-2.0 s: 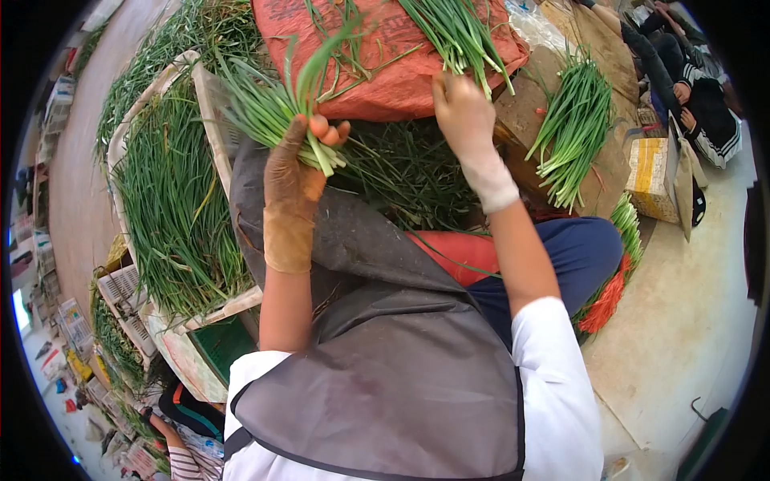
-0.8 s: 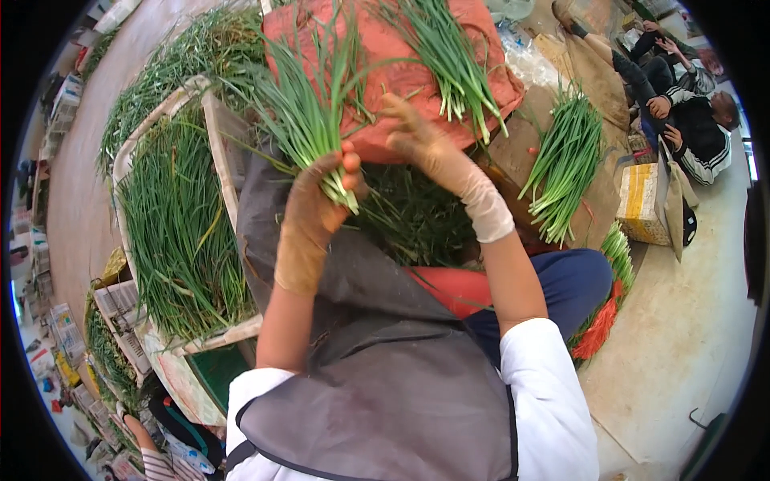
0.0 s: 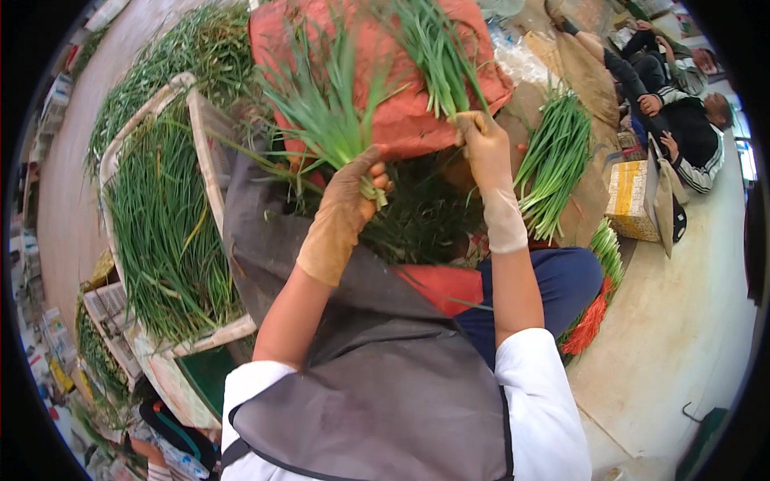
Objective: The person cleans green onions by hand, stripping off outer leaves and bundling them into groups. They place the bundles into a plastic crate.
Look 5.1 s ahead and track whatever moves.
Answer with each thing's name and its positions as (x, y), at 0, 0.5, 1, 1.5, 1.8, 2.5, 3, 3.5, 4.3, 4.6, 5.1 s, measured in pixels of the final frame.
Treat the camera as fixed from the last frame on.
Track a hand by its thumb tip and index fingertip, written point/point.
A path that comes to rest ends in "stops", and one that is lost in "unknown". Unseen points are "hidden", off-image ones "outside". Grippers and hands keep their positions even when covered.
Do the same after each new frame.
bunch of cleaned green onions: (337, 123) (348, 153) (295, 138) (321, 135) (345, 148) (312, 137) (341, 153) (312, 114) (306, 126) (326, 147) (337, 152)
left hand: (375, 146)/(380, 149) (374, 185)/(378, 185) (325, 151)/(331, 150) (353, 155)/(358, 158) (372, 169)/(378, 168) (349, 149)/(354, 149) (374, 178)/(381, 178) (347, 139)/(355, 141) (344, 149)/(349, 145) (366, 170)/(369, 165) (364, 179)/(365, 177)
right hand: (461, 119)/(453, 127) (383, 194)/(386, 198) (417, 233)/(420, 233) (441, 107)/(436, 111) (396, 189)/(392, 195) (444, 132)/(443, 136) (383, 193)/(385, 197) (489, 117)/(497, 121) (447, 124)/(450, 128) (427, 150)/(411, 158) (375, 186)/(369, 181)

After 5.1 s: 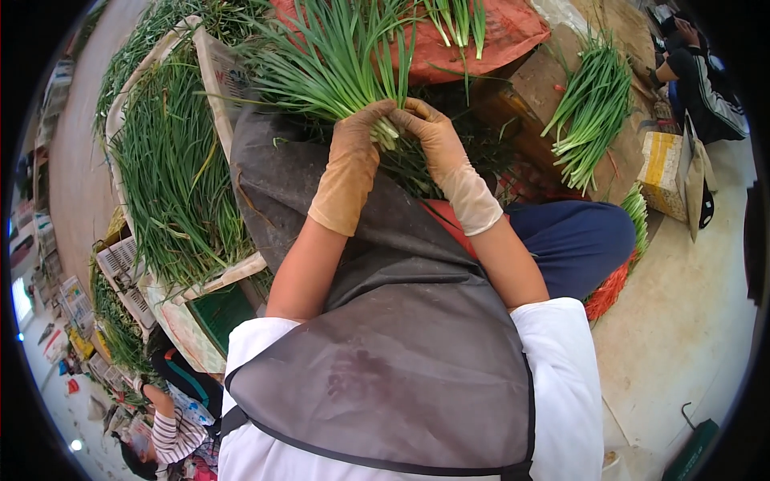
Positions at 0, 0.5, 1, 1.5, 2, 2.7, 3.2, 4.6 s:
bunch of cleaned green onions: (355, 75) (282, 57) (246, 56) (310, 61) (267, 40) (351, 75) (334, 73) (365, 58)
left hand: (385, 103)/(386, 102) (305, 75)/(310, 71) (281, 69)/(291, 56) (348, 79)/(352, 76) (309, 53)/(326, 54) (393, 110)/(389, 106) (370, 107)/(380, 104) (404, 96)/(405, 93)
right hand: (397, 109)/(390, 105) (440, 150)/(436, 143) (397, 22)/(403, 24) (416, 66)/(428, 73) (381, 19)/(407, 21) (408, 117)/(409, 129) (384, 145)/(389, 122) (414, 113)/(416, 100)

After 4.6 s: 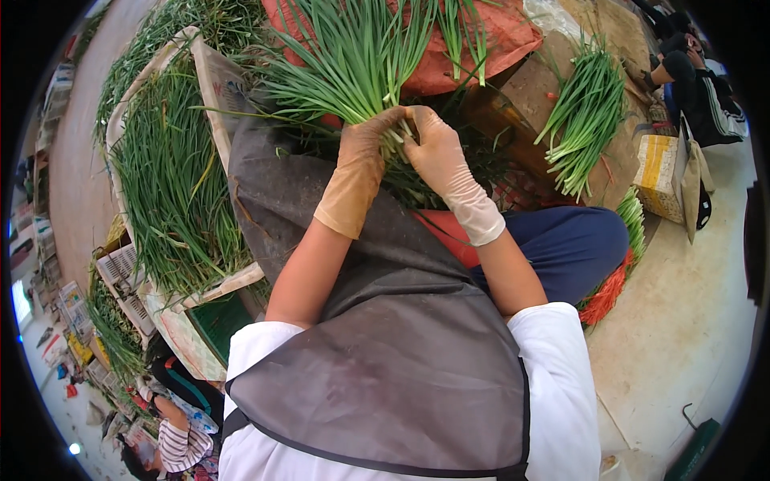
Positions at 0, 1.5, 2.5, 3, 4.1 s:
bunch of cleaned green onions: (359, 72) (340, 78) (362, 61) (335, 38) (368, 54)
left hand: (398, 109)/(398, 106) (367, 118)/(369, 110) (394, 93)/(393, 91) (369, 71)/(369, 68) (439, 136)/(444, 123)
right hand: (407, 126)/(409, 113) (380, 127)/(385, 114) (406, 115)/(411, 120) (467, 67)/(465, 75) (418, 116)/(436, 49)

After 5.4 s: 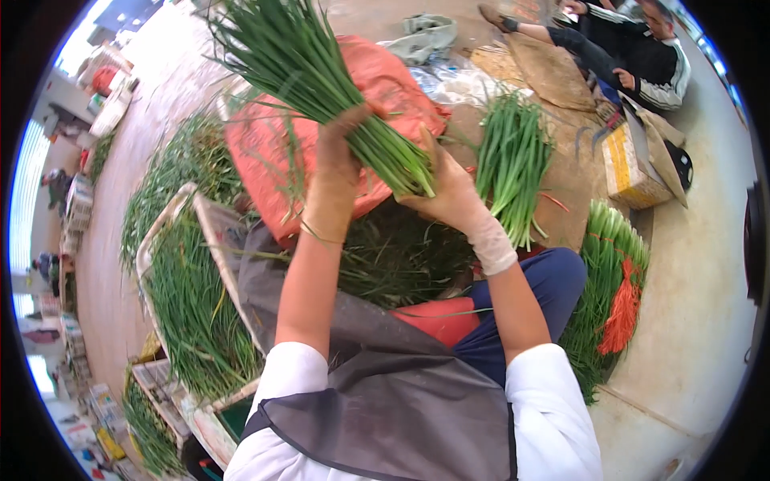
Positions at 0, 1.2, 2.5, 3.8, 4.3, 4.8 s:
bunch of cleaned green onions: (319, 87) (156, 302) (516, 161) (493, 150) stops
left hand: (369, 113)/(372, 102) (147, 319)/(136, 283) (505, 183)/(493, 180) (450, 184)/(432, 173) (228, 373)/(207, 378) (185, 316)/(172, 323)
right hand: (407, 190)/(427, 130) (320, 281)/(307, 282) (496, 211)/(537, 201) (519, 161)/(523, 150) (237, 322)/(231, 312) (239, 331)/(224, 322)

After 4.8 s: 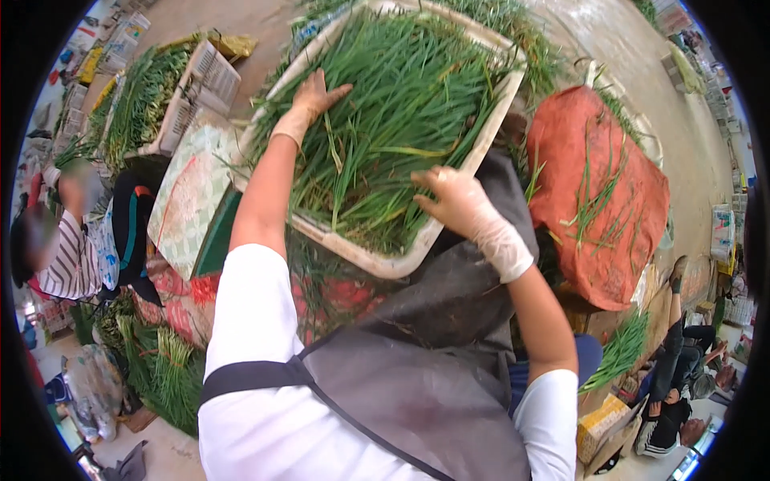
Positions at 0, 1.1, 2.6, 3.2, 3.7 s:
large bunch of untrimmed green onions: hidden hidden (380, 152) (397, 113) (424, 143)
left hand: (349, 87)/(319, 68) (342, 187)/(313, 155) (319, 160)/(286, 134) (349, 186)/(348, 154) (376, 204)/(364, 187)
right hand: (422, 203)/(417, 173) (386, 176)/(346, 164) (435, 184)/(395, 164) (380, 157)/(328, 130) (396, 177)/(349, 154)

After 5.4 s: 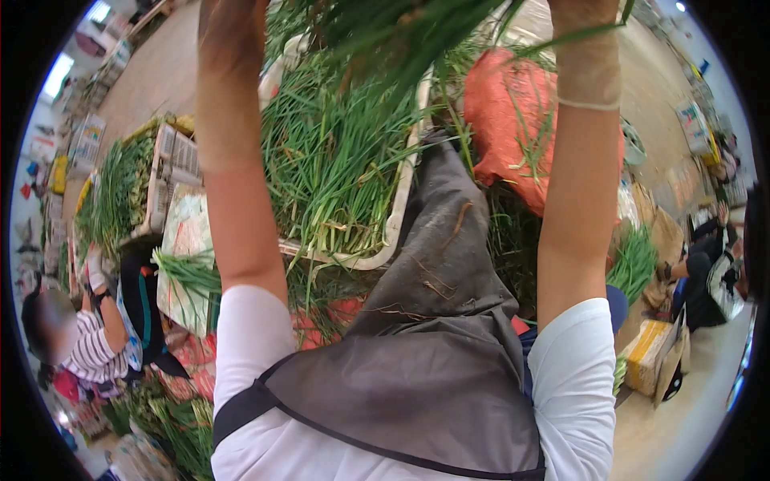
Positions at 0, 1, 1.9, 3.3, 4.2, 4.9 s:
large bunch of untrimmed green onions: (403, 30) (432, 280) (408, 259) (419, 262) (433, 261) (443, 253)
left hand: outside (398, 329)/(402, 322) (337, 329)/(348, 303) (325, 340)/(338, 316) (348, 328)/(356, 320) (346, 335)/(351, 333)

